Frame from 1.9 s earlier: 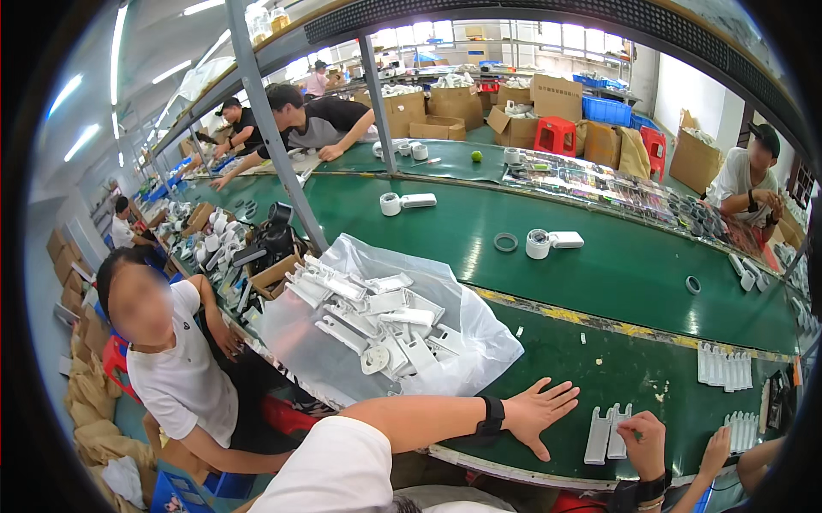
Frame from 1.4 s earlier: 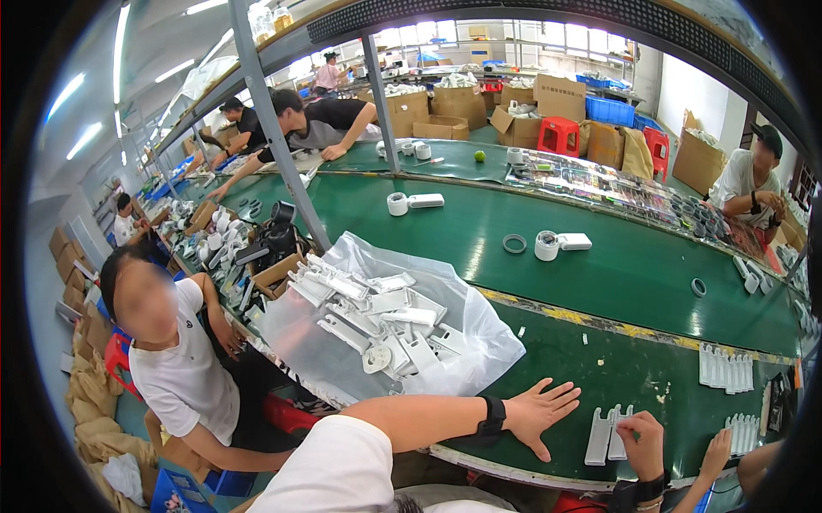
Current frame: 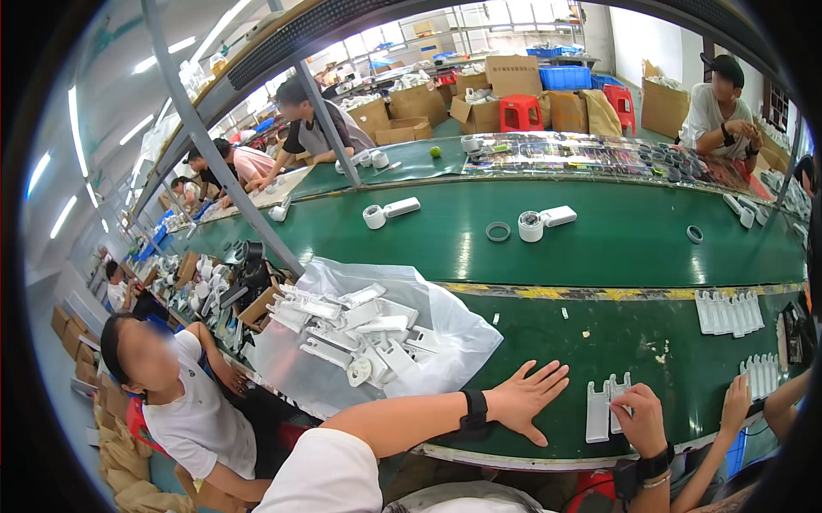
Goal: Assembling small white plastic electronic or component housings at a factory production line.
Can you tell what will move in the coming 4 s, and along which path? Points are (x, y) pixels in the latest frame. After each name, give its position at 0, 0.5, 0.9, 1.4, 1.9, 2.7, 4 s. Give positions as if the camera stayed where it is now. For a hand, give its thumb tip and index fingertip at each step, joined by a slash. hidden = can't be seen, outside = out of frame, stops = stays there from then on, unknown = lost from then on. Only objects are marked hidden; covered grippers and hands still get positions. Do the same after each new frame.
white forked plastic housing: (597, 413) (597, 413) (597, 413) (597, 413) (597, 413) (597, 413) (666, 380)
white forked plastic housing: (618, 400) (618, 400) (618, 400) (618, 400) (618, 400) (618, 400) (682, 380)
tiny white plastic button: hidden hidden hidden hidden hidden (627, 386) (655, 410)
right hand: (613, 410)/(616, 406) (612, 411)/(615, 407) (609, 411)/(612, 407) (608, 412)/(611, 407) (607, 407)/(611, 406) (628, 392)/(629, 390) (661, 413)/(657, 397)

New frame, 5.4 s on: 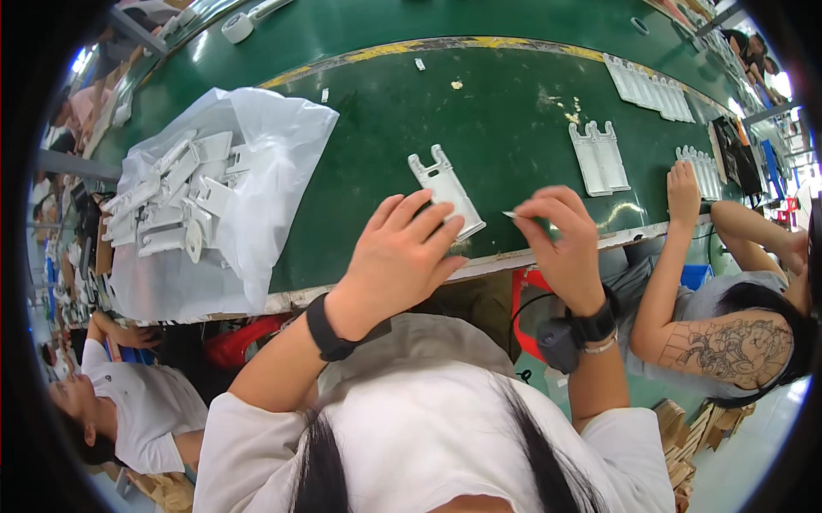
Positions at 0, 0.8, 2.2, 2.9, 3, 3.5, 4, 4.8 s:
white forked plastic housing: (446, 192) (449, 193) (489, 155) (569, 168) stops
round white plastic disc: (194, 240) (194, 240) (184, 241) (167, 144) (109, 139) hidden hidden hidden
left hand: (449, 248)/(456, 216) (454, 249)/(455, 234) (180, 261)/(172, 249) (149, 160)/(153, 143) (95, 160)/(88, 137) unknown
right hand: (521, 214)/(523, 213) (463, 194)/(456, 185) (503, 191)/(501, 159) (561, 198)/(568, 175) (539, 213)/(548, 187) (535, 213)/(544, 195) (535, 213)/(542, 199) (546, 216)/(551, 207)

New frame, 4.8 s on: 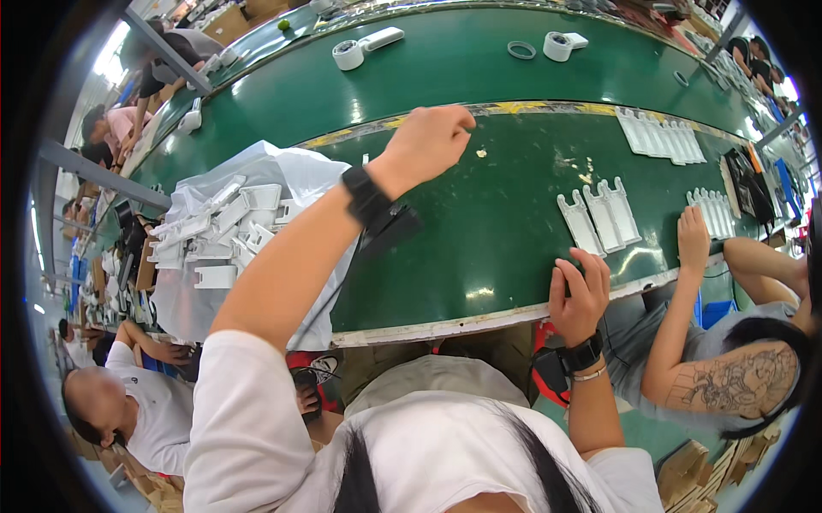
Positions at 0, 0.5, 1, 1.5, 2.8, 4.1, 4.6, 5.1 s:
white forked plastic housing: hidden hidden (293, 195) (383, 293) (500, 256) (504, 254) stops
tiny white plastic button: (440, 136) (440, 136) (440, 136) (440, 136) (497, 217) hidden hidden hidden
left hand: (463, 136)/(467, 124) (234, 195)/(235, 168) (279, 211)/(288, 185) (371, 326)/(392, 271) (489, 209)/(491, 200) (496, 310)/(504, 284) (494, 312)/(503, 290) (492, 305)/(496, 285)
right hand: (558, 269)/(561, 261) (549, 281)/(550, 273) (528, 291)/(530, 285) (434, 320)/(422, 288) (512, 290)/(521, 263) (516, 247)/(514, 242) (507, 289)/(513, 259) (506, 290)/(509, 252)

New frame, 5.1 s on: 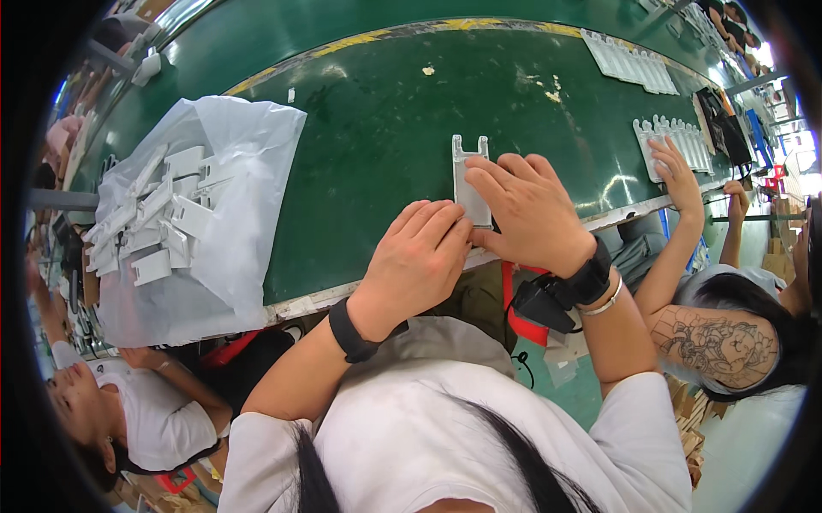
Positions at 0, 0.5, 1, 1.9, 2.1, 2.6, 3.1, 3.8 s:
white forked plastic housing: (471, 182) (510, 167) (551, 143) stops
white forked plastic housing: hidden hidden hidden hidden hidden hidden (242, 194) (417, 216)
white forked plastic housing: hidden hidden hidden hidden hidden hidden (209, 167) (435, 148)
white forked plastic housing: hidden hidden hidden (208, 194) (208, 194) (213, 203) (225, 145) (480, 166)
left hand: (461, 244)/(465, 220) (462, 256)/(467, 232) (197, 244)/(187, 209) (202, 239)/(185, 207) (228, 251)/(211, 213) (247, 256)/(237, 234) (248, 244)/(239, 226) (389, 242)/(377, 215)
right hand: (476, 226)/(477, 181) (519, 216)/(519, 165) (555, 150)/(561, 121) (232, 196)/(248, 184) (254, 190)/(228, 150) (238, 216)/(212, 200) (235, 177)/(226, 163) (484, 191)/(470, 171)

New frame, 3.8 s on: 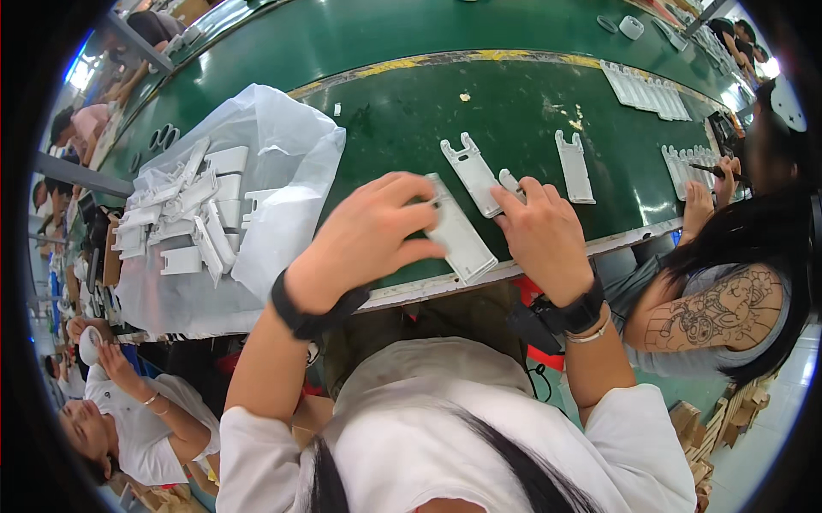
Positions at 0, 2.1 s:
white forked plastic housing: (457, 231) (451, 164)
white forked plastic housing: (512, 190) (515, 168)
left hand: (430, 254)/(422, 228) (475, 174)/(471, 177)
right hand: (515, 213)/(503, 194) (497, 231)/(511, 204)

